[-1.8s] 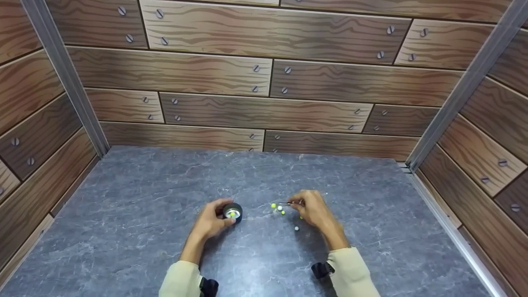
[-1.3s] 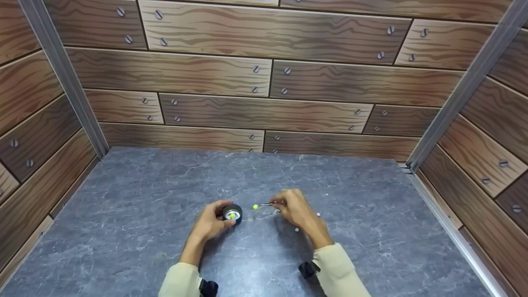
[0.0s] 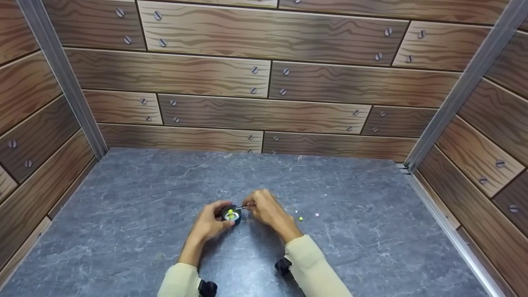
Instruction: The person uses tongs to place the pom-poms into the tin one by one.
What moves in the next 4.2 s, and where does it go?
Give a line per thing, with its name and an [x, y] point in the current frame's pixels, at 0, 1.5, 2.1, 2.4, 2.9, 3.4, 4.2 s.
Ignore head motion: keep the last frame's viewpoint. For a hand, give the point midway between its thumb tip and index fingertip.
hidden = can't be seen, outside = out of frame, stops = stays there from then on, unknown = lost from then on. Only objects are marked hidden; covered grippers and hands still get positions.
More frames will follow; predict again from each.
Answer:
small metal tongs: [243, 207] [287, 204] [289, 203] [290, 205] [290, 205] [290, 205] [274, 205]
white pom-pom: [279, 210] [279, 210] [279, 210] [279, 210] [279, 210] [279, 210] [263, 209]
right hand: [253, 208] [294, 205] [298, 206] [298, 207] [297, 209] [297, 208] [282, 207]

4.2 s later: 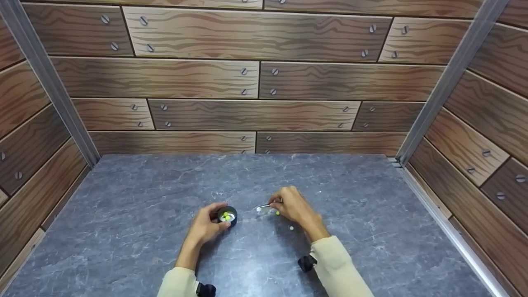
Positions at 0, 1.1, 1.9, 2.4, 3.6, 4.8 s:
small metal tongs: [269, 205] [247, 208] [243, 210] [258, 205] [305, 212] [307, 214]
white pom-pom: [258, 209] [237, 212] [232, 214] stops
right hand: [277, 206] [256, 210] [252, 210] [266, 208] [310, 214] [315, 215]

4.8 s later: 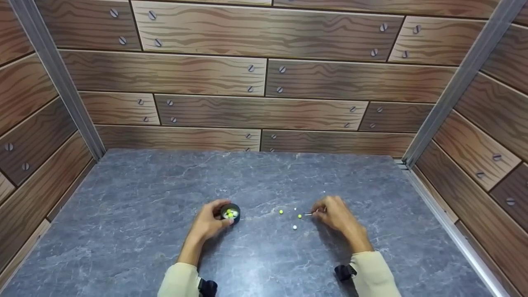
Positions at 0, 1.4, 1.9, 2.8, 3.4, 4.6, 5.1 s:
small metal tongs: [311, 214] [302, 212] [294, 209] [275, 208] [261, 207] [241, 208] [241, 206]
yellow pom-pom: [299, 216] [290, 215] [283, 211] [263, 211] [249, 210] [230, 212] [231, 213]
right hand: [319, 215] [312, 214] [304, 211] [285, 210] [271, 208] [250, 210] [251, 208]

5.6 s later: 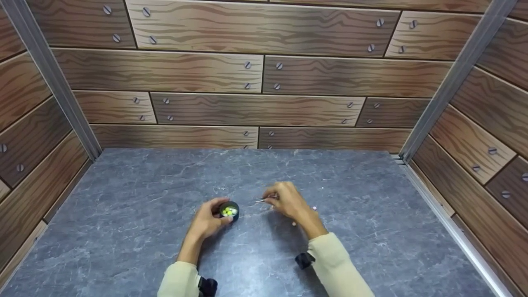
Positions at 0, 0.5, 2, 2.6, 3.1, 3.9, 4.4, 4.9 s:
small metal tongs: [265, 199] [284, 202] [291, 207] stops
right hand: [272, 202] [291, 204] [300, 209] stops

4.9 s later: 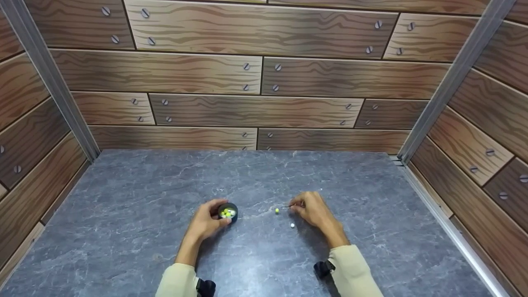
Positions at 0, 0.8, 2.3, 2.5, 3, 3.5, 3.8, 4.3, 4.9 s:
small metal tongs: [288, 206] [284, 206] [251, 204] [246, 204] [243, 205] [245, 202] [259, 200] [289, 200] [318, 203]
yellow pom-pom: [277, 210] [272, 208] [240, 207] [235, 208] [231, 209] [230, 210] [230, 210] hidden hidden
right hand: [298, 208] [294, 208] [261, 205] [257, 205] [253, 206] [255, 205] [266, 202] [296, 203] [324, 205]

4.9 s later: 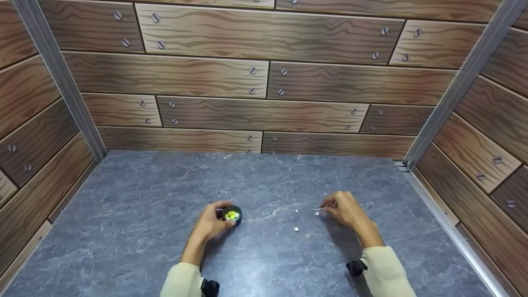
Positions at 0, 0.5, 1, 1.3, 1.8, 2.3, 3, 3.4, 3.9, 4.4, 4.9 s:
small metal tongs: [322, 207] [328, 213] [329, 211] [325, 209] [311, 207] [297, 207] [283, 207] [273, 207] [262, 207] [254, 208] [249, 211]
pink pom-pom: [317, 214] [317, 214] [319, 213] [314, 211] [300, 209] [287, 209] [272, 210] [261, 210] [251, 210] [243, 212] [238, 214]
right hand: [328, 210] [335, 215] [336, 214] [333, 212] [319, 210] [305, 209] [290, 209] [281, 209] [271, 209] [262, 211] [258, 212]

